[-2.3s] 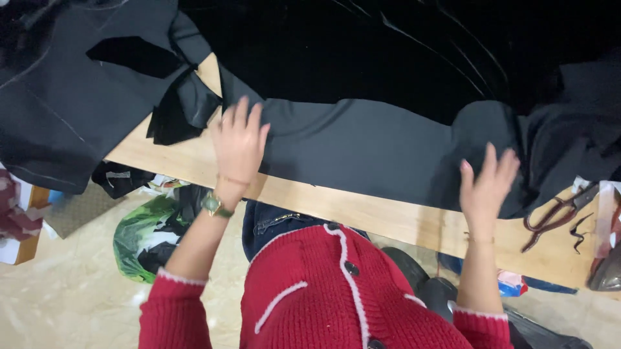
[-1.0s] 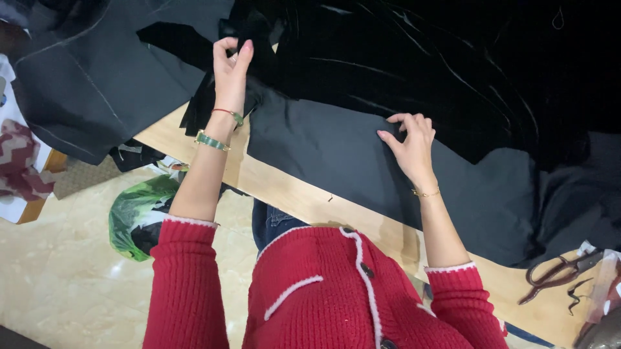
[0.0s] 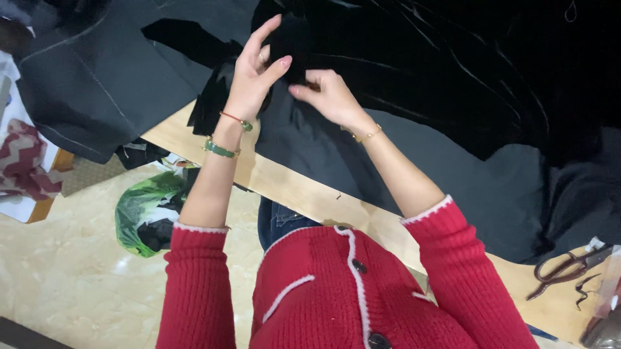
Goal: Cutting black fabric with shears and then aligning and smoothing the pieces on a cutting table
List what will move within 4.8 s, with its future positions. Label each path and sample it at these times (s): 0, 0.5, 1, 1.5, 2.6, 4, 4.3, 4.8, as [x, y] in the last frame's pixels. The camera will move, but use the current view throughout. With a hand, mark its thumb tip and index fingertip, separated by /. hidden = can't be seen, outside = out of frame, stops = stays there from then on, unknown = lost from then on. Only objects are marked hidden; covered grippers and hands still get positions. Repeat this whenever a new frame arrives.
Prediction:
large black velvet fabric with grey backing: [388, 121] [391, 123] [392, 122] [381, 123] [421, 136] [442, 137] stops
left hand: [288, 60]/[275, 19] [282, 135]/[287, 106] [269, 143]/[243, 153] [260, 142]/[249, 134] [311, 140]/[305, 126] [338, 129]/[333, 96] [344, 138]/[337, 98] [349, 146]/[338, 101]
right hand: [289, 93]/[311, 95] [294, 62]/[317, 81] [301, 60]/[297, 49] [393, 109]/[396, 107] [495, 179]/[510, 169] [620, 252]/[604, 255] outside/[613, 265] outside/[619, 263]

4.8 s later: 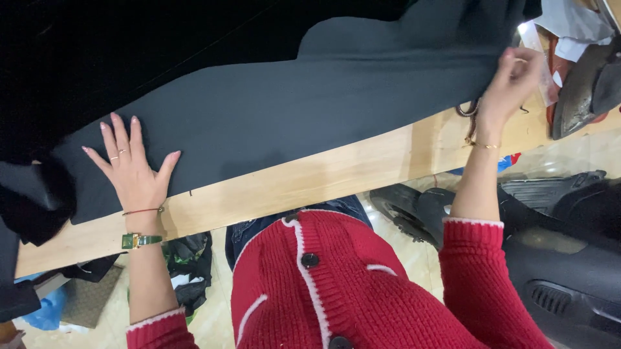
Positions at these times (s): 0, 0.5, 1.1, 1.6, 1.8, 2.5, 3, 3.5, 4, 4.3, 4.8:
large black velvet fabric with grey backing: [247, 76] [245, 85] [251, 83] [245, 83] [234, 83] [228, 73] [203, 84] [192, 92] [203, 80] [214, 78] [245, 76]
left hand: [180, 149]/[134, 117] [181, 149]/[136, 118] [147, 173]/[110, 155] [110, 180]/[77, 172] [89, 167]/[77, 160] [81, 71]/[39, 53] [73, 142]/[40, 114] [38, 147]/[33, 141] [47, 120]/[36, 116] [60, 135]/[25, 114] [99, 175]/[81, 167]
right hand: [512, 53]/[508, 55] [484, 74]/[483, 77] [474, 86]/[472, 93] [482, 85]/[486, 84] [455, 80]/[466, 69] [264, 80]/[263, 56] [240, 74]/[244, 64] [243, 91]/[245, 84] [244, 78]/[242, 71] [264, 75]/[261, 56] [464, 99]/[474, 94]

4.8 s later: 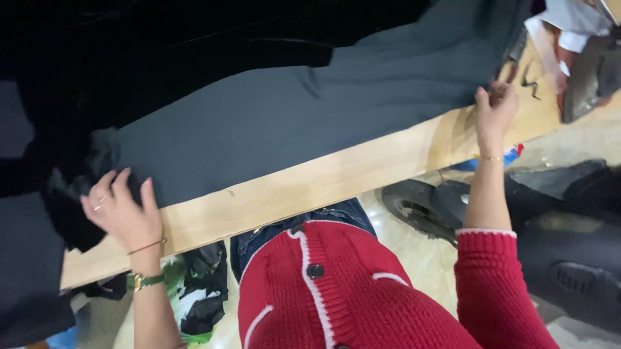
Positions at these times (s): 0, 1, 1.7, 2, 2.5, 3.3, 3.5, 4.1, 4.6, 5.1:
large black velvet fabric with grey backing: [281, 78] [276, 78] [253, 84] [261, 73] [263, 73] [279, 76] [280, 76] [288, 75] [283, 76] [280, 78]
crumpled black fabric scrap: [70, 204] [70, 204] [51, 204] [34, 202] outside hidden hidden hidden hidden hidden
left hand: [147, 179]/[129, 173] [119, 203]/[116, 209] [99, 206]/[72, 203] [66, 190]/[43, 185] [29, 175]/outside [115, 180]/[87, 172] [75, 181]/[77, 188] [128, 182]/[85, 180] [129, 180]/[83, 180] [309, 136]/[288, 112]
right hand: [482, 88]/[491, 83] [490, 81]/[493, 84] [484, 83]/[493, 78] [482, 83]/[494, 76] [479, 85]/[492, 77] [479, 88]/[483, 89] [492, 82]/[495, 91] [511, 79]/[528, 69] [486, 92]/[492, 81] [452, 51]/[452, 41]

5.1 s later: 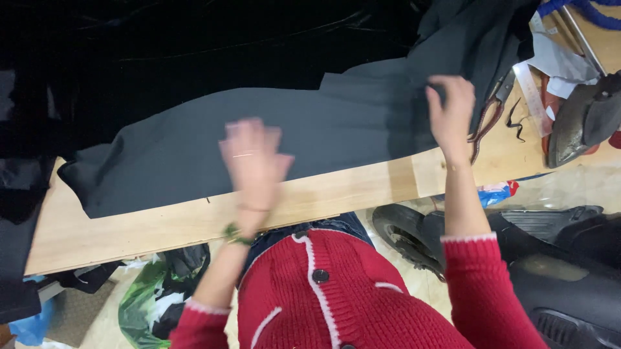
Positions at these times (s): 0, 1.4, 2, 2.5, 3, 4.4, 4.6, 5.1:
large black velvet fabric with grey backing: [267, 95] [267, 96] [267, 99] [273, 104] [233, 105] [257, 96] stops
left hand: [285, 153]/[266, 128] [378, 180]/[388, 148] [353, 124]/[343, 91] [252, 157]/[216, 135] [180, 181]/[132, 170] [149, 157]/[117, 133] [156, 154]/[122, 134] [392, 137]/[400, 112]
right hand: [431, 89]/[431, 80] [376, 40]/[380, 36] [380, 113]/[388, 88] [385, 111]/[393, 84] [119, 138]/[112, 122] [359, 142]/[370, 118] [395, 146]/[407, 126] [485, 124]/[488, 117]

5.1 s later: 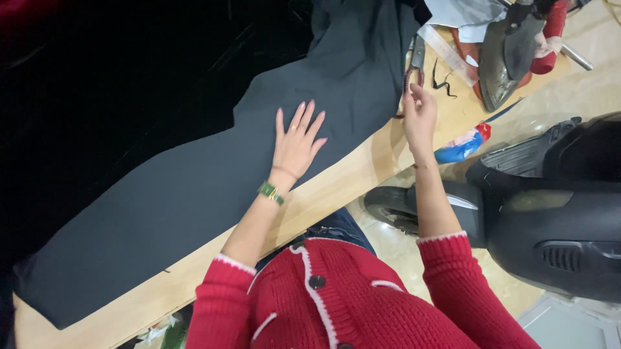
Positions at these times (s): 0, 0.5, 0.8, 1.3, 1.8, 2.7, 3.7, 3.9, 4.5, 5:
left hand: [326, 140]/[324, 114] [337, 126]/[329, 95] [343, 133]/[337, 101] [345, 139]/[336, 100] [350, 149]/[339, 111] [342, 141]/[322, 91] [265, 103]/[253, 99] [259, 98]/[246, 86] [347, 148]/[344, 119] [321, 147]/[317, 121]
right hand: [409, 95]/[411, 86] [400, 75]/[404, 76] [404, 68]/[390, 68] [415, 81]/[420, 73] [395, 74]/[408, 58] [326, 4]/[325, 10] [338, 95]/[335, 70] [378, 112]/[385, 90] [370, 127]/[387, 127] [397, 127]/[406, 114]

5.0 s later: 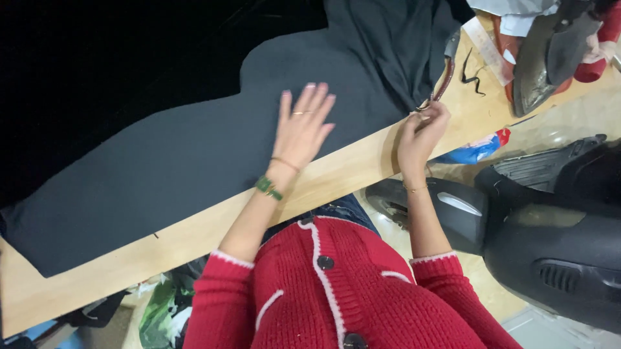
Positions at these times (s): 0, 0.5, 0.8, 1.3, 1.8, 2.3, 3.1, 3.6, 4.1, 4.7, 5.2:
left hand: [333, 126]/[333, 96] [269, 146]/[244, 121] [252, 148]/[220, 128] [329, 111]/[329, 95] [269, 41]/[263, 44] [277, 51]/[265, 33] [325, 90]/[314, 55] [318, 90]/[292, 43] [310, 99]/[310, 97] [315, 94]/[321, 73] [335, 81]/[334, 70]
right hand: [419, 115]/[432, 102] [343, 105]/[352, 74] [366, 102]/[377, 70] [373, 101]/[377, 73] [365, 105]/[377, 72] [363, 107]/[375, 72] outside [382, 53]/[385, 55] [347, 29]/[335, 30] [357, 88]/[350, 55] [376, 75]/[373, 62]

